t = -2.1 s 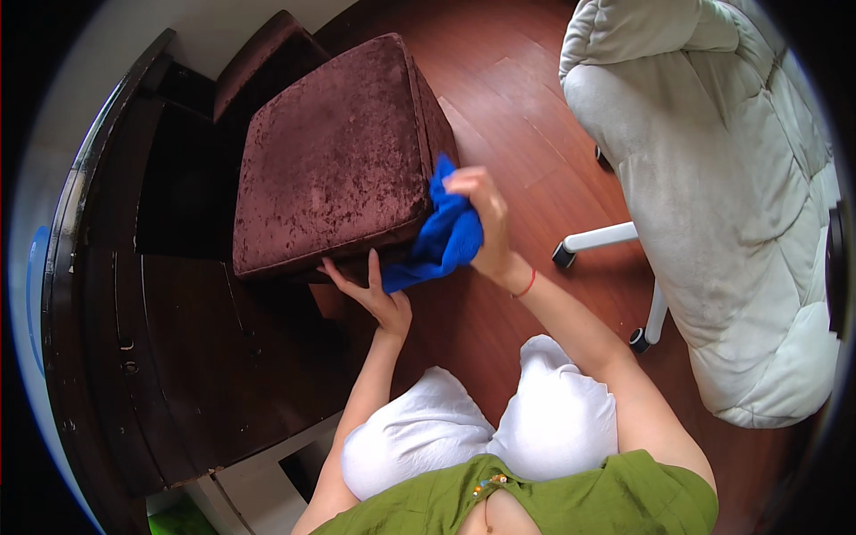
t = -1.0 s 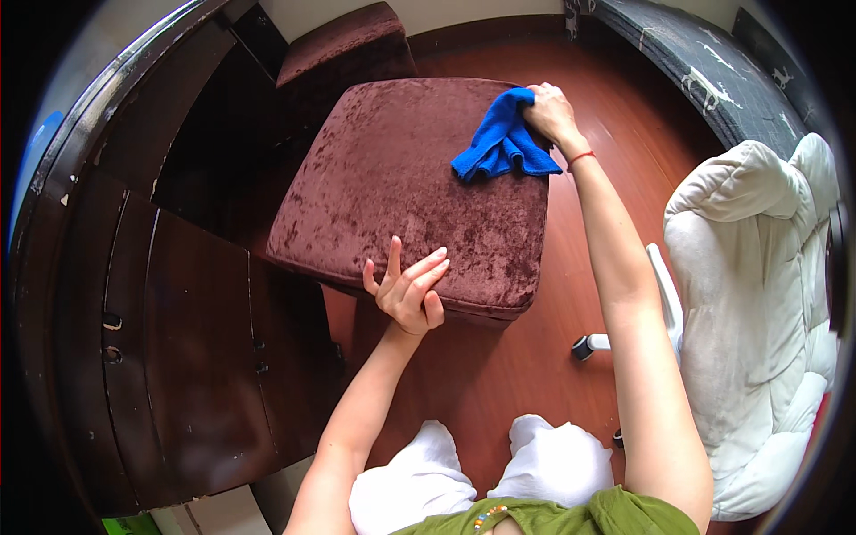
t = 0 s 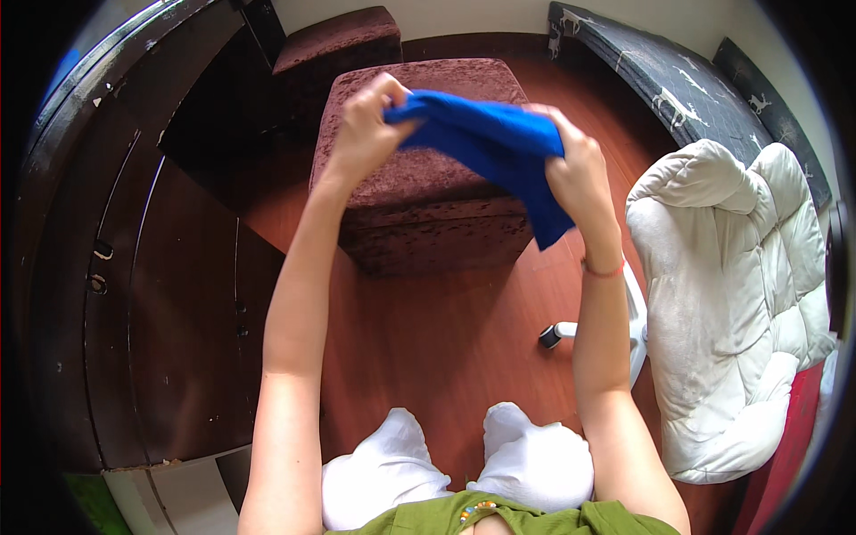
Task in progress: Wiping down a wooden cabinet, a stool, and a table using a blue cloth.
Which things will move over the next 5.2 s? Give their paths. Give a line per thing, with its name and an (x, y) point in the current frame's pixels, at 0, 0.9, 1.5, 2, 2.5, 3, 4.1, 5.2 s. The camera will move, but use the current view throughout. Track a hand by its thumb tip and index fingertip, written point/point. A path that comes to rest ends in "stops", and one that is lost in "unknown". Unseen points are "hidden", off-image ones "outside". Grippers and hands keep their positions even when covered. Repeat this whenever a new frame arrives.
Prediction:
blue cloth: (487, 144) (396, 240) (405, 265) (419, 236) (469, 261) (511, 236) (513, 171) (396, 202)
maroon velvet cube stool: (425, 167) (425, 167) (425, 167) (425, 167) (425, 167) (425, 167) (424, 159) (395, 189)
left hand: (419, 120)/(400, 109) (385, 251)/(389, 235) (395, 269)/(392, 259) (418, 259)/(407, 240) (449, 283)/(450, 275) (500, 246)/(505, 239) (517, 196)/(518, 161) (360, 174)/(350, 166)
right hand: (553, 150)/(529, 108) (419, 246)/(417, 230) (427, 270)/(422, 262) (447, 251)/(437, 233) (489, 280)/(481, 255) (518, 238)/(531, 220) (565, 189)/(565, 163) (446, 185)/(443, 175)

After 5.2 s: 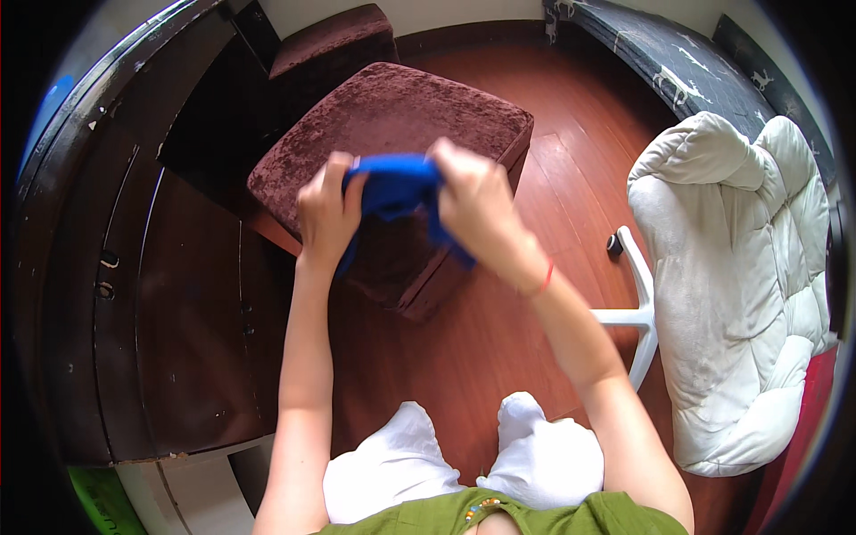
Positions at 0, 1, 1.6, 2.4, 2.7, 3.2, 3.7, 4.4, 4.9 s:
blue cloth: (397, 194) (365, 175) (490, 305) (434, 289) (454, 272) (487, 242) (371, 360) (481, 227) (497, 149)
maroon velvet cube stool: (395, 167) (395, 167) (395, 167) (395, 167) (395, 167) (395, 167) (395, 167) (439, 149) (478, 107)
left hand: (361, 169)/(350, 161) (304, 189)/(313, 158) (448, 318)/(463, 308) (433, 312)/(431, 312) (459, 281)/(462, 263) (467, 277)/(462, 270) (307, 336)/(315, 330) (413, 224)/(426, 197) (436, 121)/(436, 111)
right hand: (446, 175)/(442, 165) (381, 151)/(379, 135) (517, 287)/(504, 276) (429, 307)/(431, 293) (471, 267)/(477, 266) (469, 252)/(478, 244) (394, 353)/(384, 336) (531, 214)/(531, 184) (551, 142)/(554, 117)

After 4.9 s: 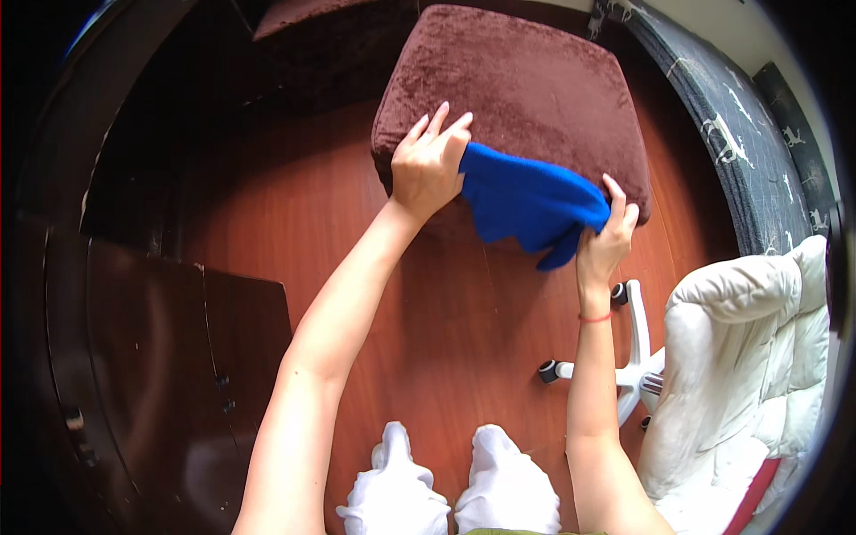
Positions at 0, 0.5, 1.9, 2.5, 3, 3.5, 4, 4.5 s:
blue cloth: (531, 201) (531, 107) (525, 45) outside (479, 7) outside outside outside
maroon velvet cube stool: (511, 123) (512, 66) (489, 25) outside stops
left hand: (461, 145)/(463, 133) (488, 99)/(500, 65) (485, 42)/(491, 15) outside (459, 17)/(465, 3) outside (364, 2)/(370, 0) (326, 1)/outside
right hand: (595, 200)/(608, 175) (576, 116)/(585, 90) (556, 57)/(554, 41) outside (521, 25)/(492, 7) outside outside outside

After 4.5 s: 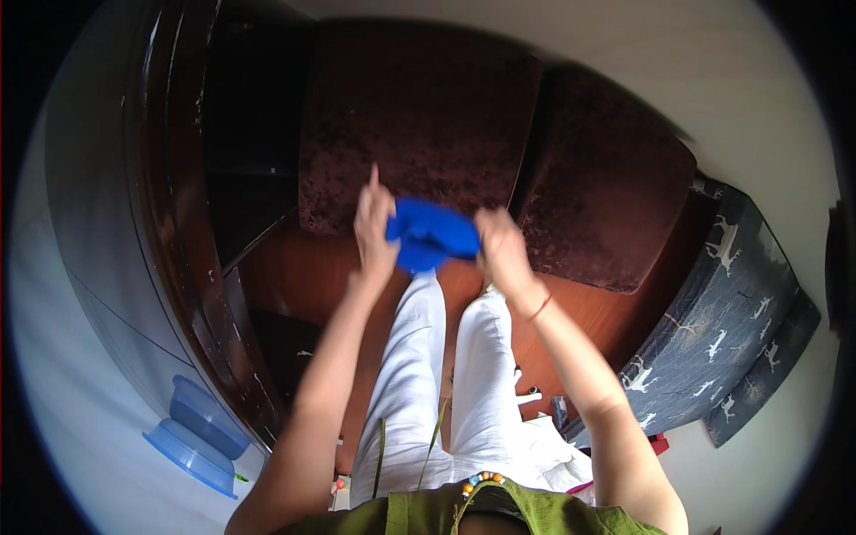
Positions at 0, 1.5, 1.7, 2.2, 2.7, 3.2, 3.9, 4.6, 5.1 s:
blue cloth: (432, 234) (349, 74) (343, 177) (438, 298) (481, 114) (418, 340) (426, 223) (426, 445) (241, 433)
left hand: (389, 211)/(386, 164) (335, 137)/(326, 97) (334, 217)/(320, 189) (399, 281)/(416, 266) (436, 150)/(467, 121) (385, 330)/(385, 309) (454, 257)/(449, 239) (394, 455)/(396, 440) (310, 466)/(258, 442)
right hand: (489, 243)/(482, 229) (366, 97)/(349, 82) (366, 212)/(349, 195) (472, 312)/(456, 304) (509, 161)/(490, 121) (439, 340)/(429, 331) (460, 259)/(455, 251) (457, 443)/(434, 440) (301, 473)/(267, 453)

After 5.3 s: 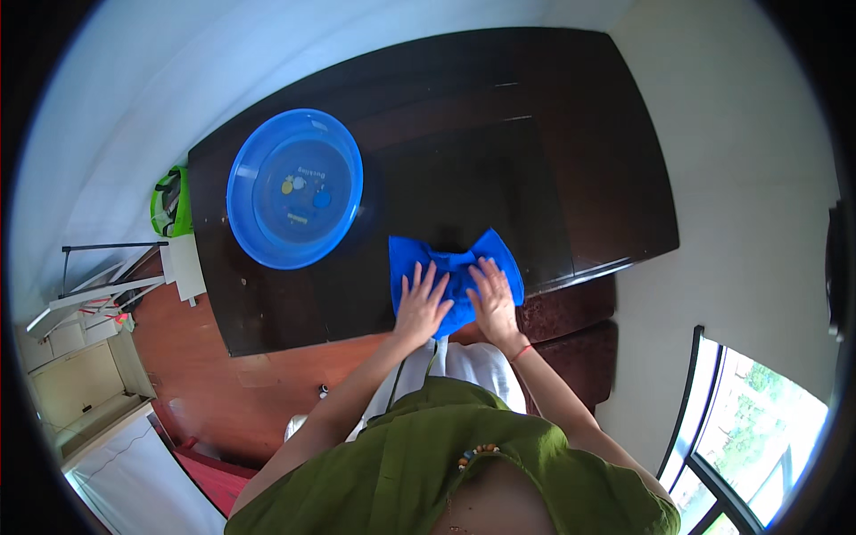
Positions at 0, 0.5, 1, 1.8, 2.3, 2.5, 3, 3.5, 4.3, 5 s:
blue cloth: (453, 277) (468, 161) (453, 82) (566, 73) (610, 166) (620, 210) (543, 247) (571, 196) (498, 95) (450, 272)
left hand: (452, 305)/(447, 274) (471, 159)/(463, 129) (454, 73)/(441, 54) (570, 70)/(565, 49) (615, 176)/(617, 149) (623, 228)/(632, 197) (530, 294)/(541, 257) (565, 216)/(578, 188) (491, 107)/(485, 82) (445, 316)/(444, 281)
right hand: (466, 293)/(473, 267) (476, 152)/(484, 125) (457, 68)/(457, 49) (574, 57)/(580, 46) (621, 159)/(630, 142) (635, 205)/(646, 188) (554, 251)/(574, 231) (588, 186)/(605, 173) (500, 79)/(510, 59) (449, 288)/(451, 256)

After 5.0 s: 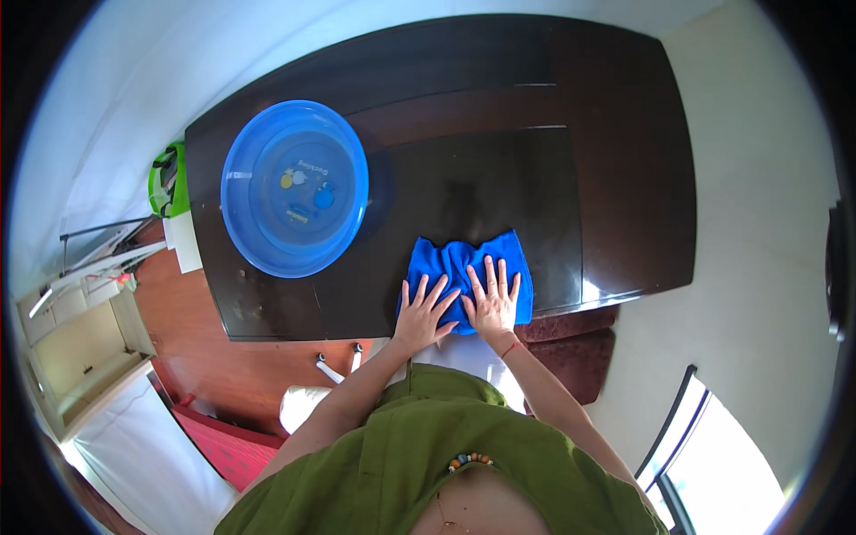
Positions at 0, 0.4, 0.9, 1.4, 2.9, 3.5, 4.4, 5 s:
blue cloth: (465, 281) (437, 138) (429, 268) (275, 297) (264, 274) (231, 140) (254, 227) (384, 278)
left hand: (455, 323)/(458, 290) (437, 149)/(423, 116) (433, 287)/(413, 257) (287, 309)/(261, 293) (268, 276)/(245, 261) (228, 130)/(214, 114) (252, 242)/(244, 214) (378, 292)/(362, 259)
right hand: (463, 296)/(468, 265) (438, 124)/(441, 94) (428, 265)/(419, 234) (273, 297)/(258, 276) (274, 279)/(260, 257) (231, 132)/(233, 112) (264, 243)/(262, 218) (382, 275)/(374, 246)

